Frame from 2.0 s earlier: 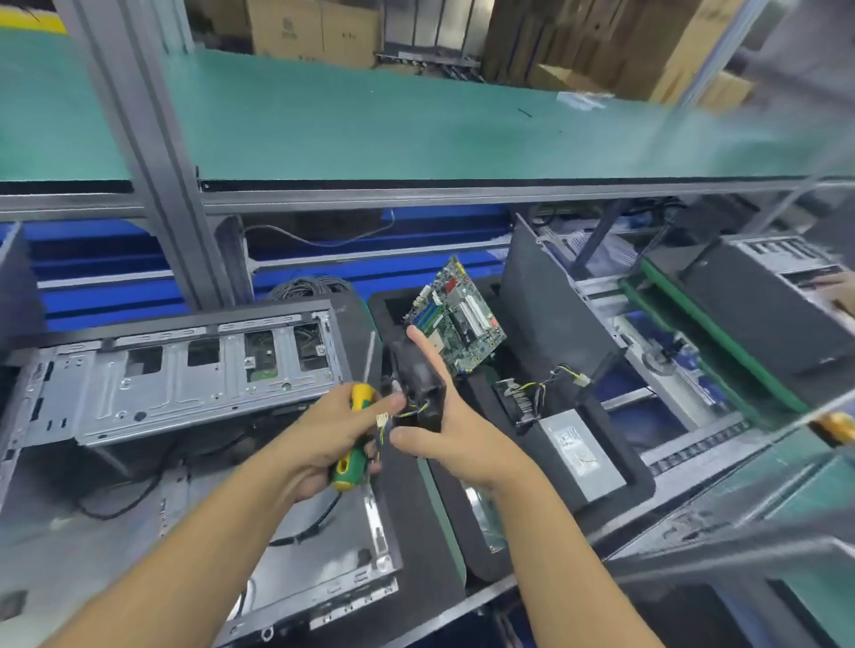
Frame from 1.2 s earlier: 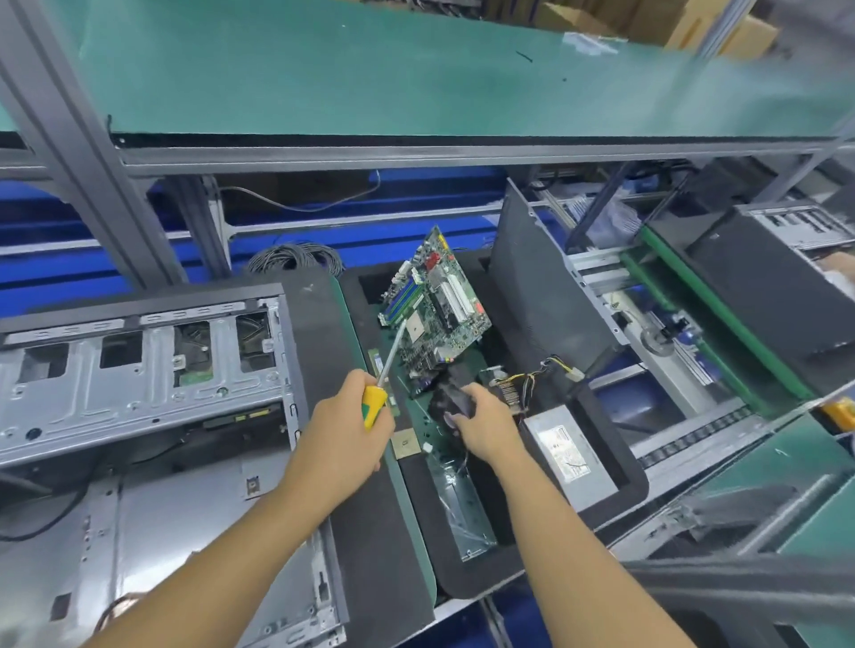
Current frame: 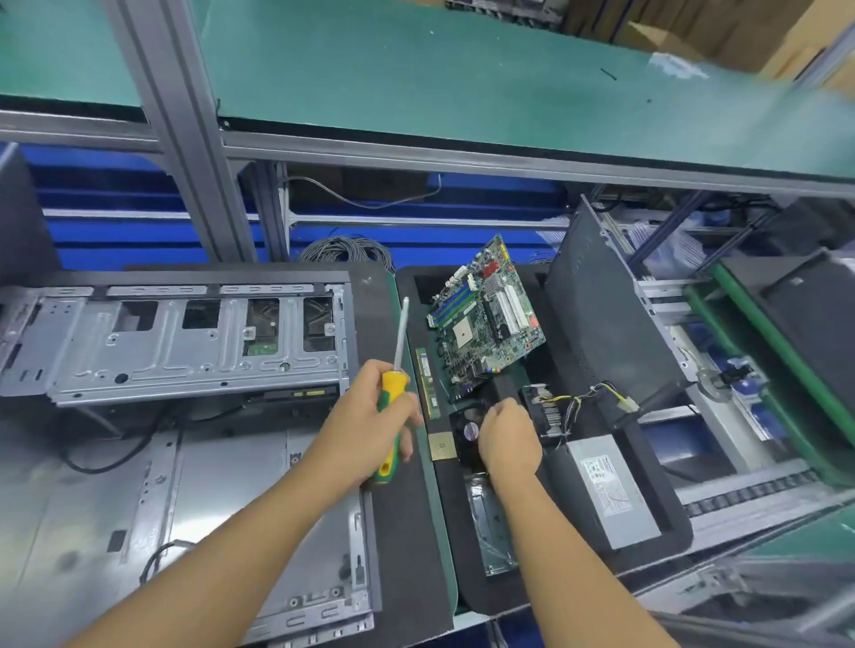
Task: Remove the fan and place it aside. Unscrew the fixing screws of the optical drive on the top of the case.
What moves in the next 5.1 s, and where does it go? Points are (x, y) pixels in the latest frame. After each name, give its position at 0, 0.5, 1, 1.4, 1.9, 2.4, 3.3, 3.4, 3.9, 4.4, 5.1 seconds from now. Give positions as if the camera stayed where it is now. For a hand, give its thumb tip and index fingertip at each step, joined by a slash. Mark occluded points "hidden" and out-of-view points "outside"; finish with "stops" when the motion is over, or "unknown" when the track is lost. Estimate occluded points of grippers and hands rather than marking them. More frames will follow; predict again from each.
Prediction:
green and yellow screwdriver: (393, 390) (236, 387) (255, 359) (284, 349) (272, 291) (297, 278) (251, 263) (250, 264) (203, 256) (202, 266) (208, 255)
left hand: (407, 399)/(406, 386) (245, 371)/(254, 379) (257, 433)/(274, 401) (214, 378)/(215, 328) (209, 367)/(223, 349) (226, 345)/(223, 326) (234, 346)/(239, 322) (234, 347)/(239, 322) (234, 345)/(239, 320) (214, 298)/(227, 266) (230, 277)/(223, 256)
right hand: (493, 408)/(495, 416) (261, 424)/(279, 405) (288, 334)/(289, 341) (332, 319)/(331, 333) (288, 250)/(299, 228) (292, 232)/(315, 234) (243, 221)/(265, 220) (244, 222)/(265, 221) (161, 243)/(189, 221) (174, 259)/(160, 232) (196, 234)/(170, 185)

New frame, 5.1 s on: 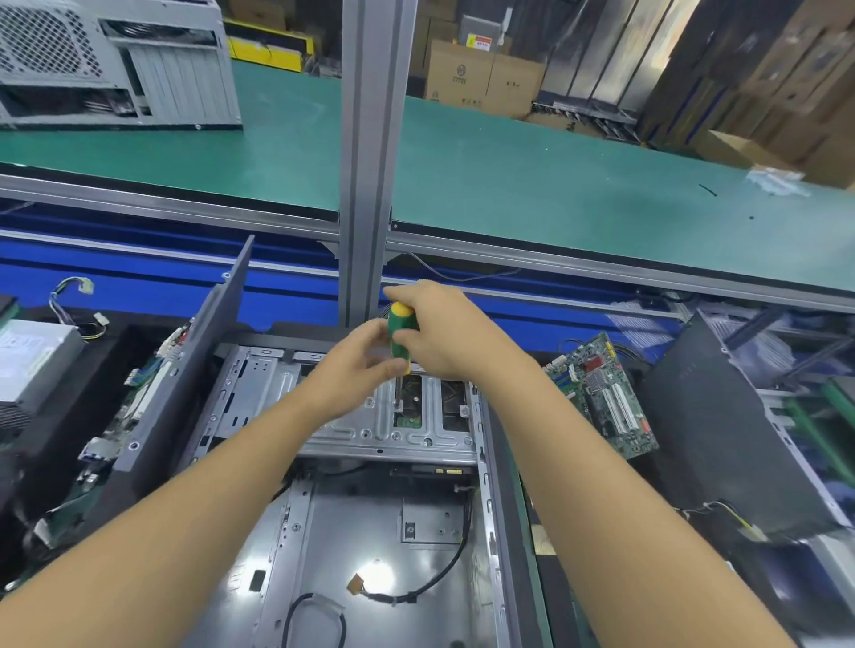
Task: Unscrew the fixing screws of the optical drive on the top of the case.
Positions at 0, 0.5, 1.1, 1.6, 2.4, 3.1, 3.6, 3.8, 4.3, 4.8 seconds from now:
green and yellow screwdriver: (401, 345) (402, 340) (403, 344) (411, 352) (410, 348) (409, 341) (410, 345) (409, 349) (412, 354) (410, 360)
left hand: (408, 362)/(409, 345) (419, 372)/(406, 351) (418, 375)/(413, 352) (421, 375)/(413, 355) (410, 373)/(420, 355) (419, 372)/(418, 331) (406, 373)/(411, 350) (425, 372)/(417, 356) (417, 373)/(413, 353) (408, 386)/(413, 360)
right hand: (403, 331)/(385, 289) (393, 332)/(385, 300) (390, 322)/(390, 298) (380, 311)/(411, 305) (395, 322)/(398, 303) (399, 335)/(387, 315) (393, 334)/(398, 313) (385, 311)/(426, 310) (390, 309)/(418, 310) (397, 305)/(413, 303)

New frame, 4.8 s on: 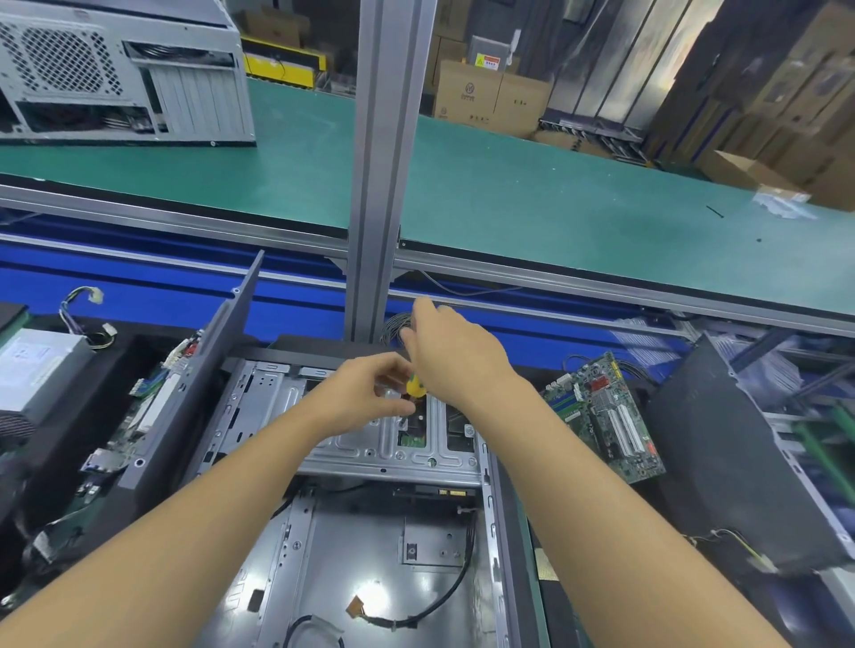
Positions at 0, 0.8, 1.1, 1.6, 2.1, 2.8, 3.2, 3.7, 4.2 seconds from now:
green and yellow screwdriver: (417, 381) (414, 381) (417, 379) (434, 378) (508, 396) (507, 409) (510, 408) (503, 408) (507, 416)
left hand: (414, 407)/(419, 380) (380, 413)/(390, 403) (401, 424)/(402, 415) (409, 416)/(401, 419) (420, 425)/(431, 431) (398, 398)/(426, 414) (405, 408)/(426, 414) (409, 418)/(426, 422) (416, 425)/(425, 428)
right hand: (405, 325)/(421, 323) (395, 327)/(425, 319) (415, 358)/(399, 342) (443, 346)/(426, 339) (499, 349)/(516, 347) (499, 367)/(511, 364) (501, 365)/(516, 364) (490, 369)/(507, 359) (495, 382)/(512, 375)

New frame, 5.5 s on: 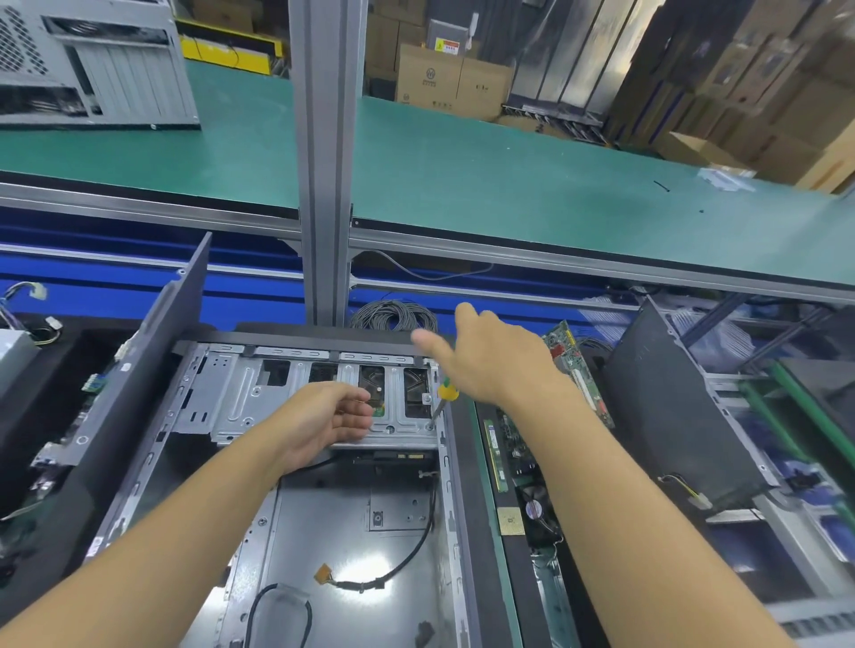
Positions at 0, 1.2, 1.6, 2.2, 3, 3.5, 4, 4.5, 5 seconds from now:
left hand: (358, 394)/(370, 400) (368, 440)/(355, 423) (348, 404)/(347, 399) (328, 418)/(348, 409) (333, 422)/(348, 409) (332, 422)/(348, 409) (333, 420)/(347, 408) (350, 415)/(360, 409) (363, 419)/(373, 415)
right hand: (427, 334)/(461, 335) (430, 351)/(442, 345) (440, 366)/(438, 355) (431, 334)/(463, 340) (430, 337)/(461, 337) (450, 329)/(454, 332) (439, 348)/(421, 339) (438, 357)/(436, 340) (431, 338)/(446, 336)

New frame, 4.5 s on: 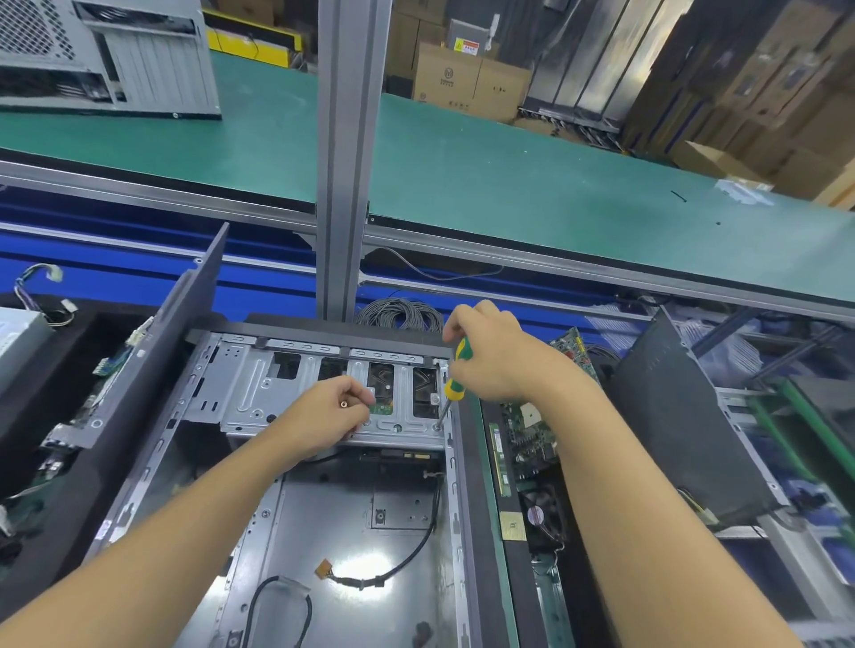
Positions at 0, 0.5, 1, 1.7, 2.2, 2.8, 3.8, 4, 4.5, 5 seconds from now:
green and yellow screwdriver: (456, 382) (460, 386) (463, 383) (470, 383) (482, 380) (503, 391) (661, 503) (672, 508) (603, 413) (411, 368)
left hand: (358, 412)/(369, 406) (371, 417)/(381, 413) (371, 417)/(382, 414) (438, 430)/(436, 424) (437, 430)/(441, 422) (435, 428)/(437, 431) (576, 568)/(567, 581) (584, 567)/(551, 567) (546, 506)/(562, 517) (338, 446)/(338, 454)
right hand: (451, 359)/(450, 341) (445, 339)/(459, 337) (457, 331)/(464, 330) (474, 352)/(461, 340) (489, 349)/(478, 336) (511, 365)/(501, 348) (676, 486)/(679, 481) (688, 489)/(692, 486) (626, 374)/(634, 382) (422, 331)/(429, 330)

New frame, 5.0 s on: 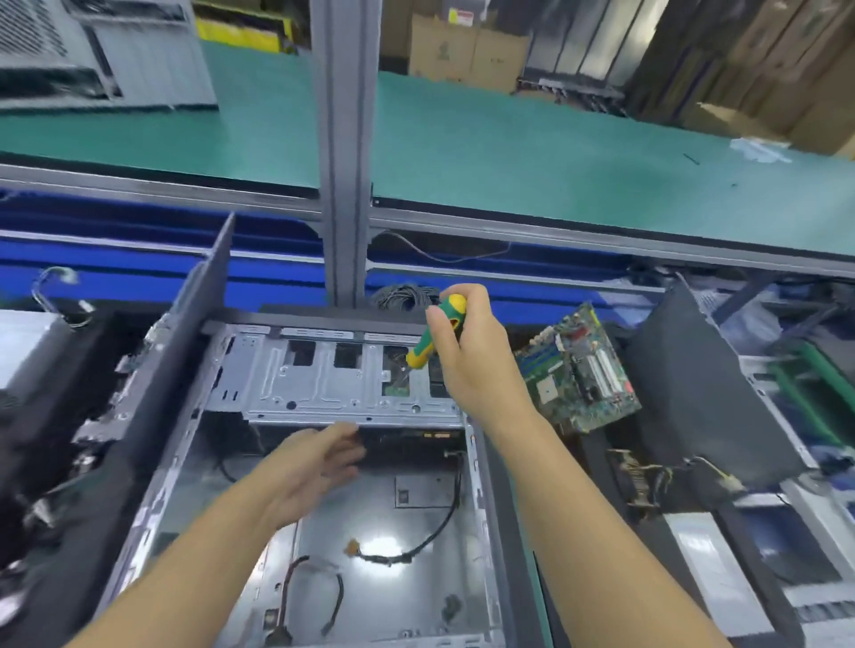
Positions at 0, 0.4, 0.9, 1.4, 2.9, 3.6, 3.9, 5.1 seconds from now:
green and yellow screwdriver: (426, 346) (412, 353) (387, 354) (393, 356) (392, 363) (381, 353) (389, 360) (390, 357)
left hand: (357, 429)/(357, 436) (381, 417)/(377, 417) stops
right hand: (435, 308)/(442, 308) (416, 314)/(424, 314) (370, 327)/(373, 315) (384, 309)/(388, 307) (378, 342)/(369, 324) (340, 305)/(382, 321) (380, 335)/(367, 314) (384, 343)/(359, 322)

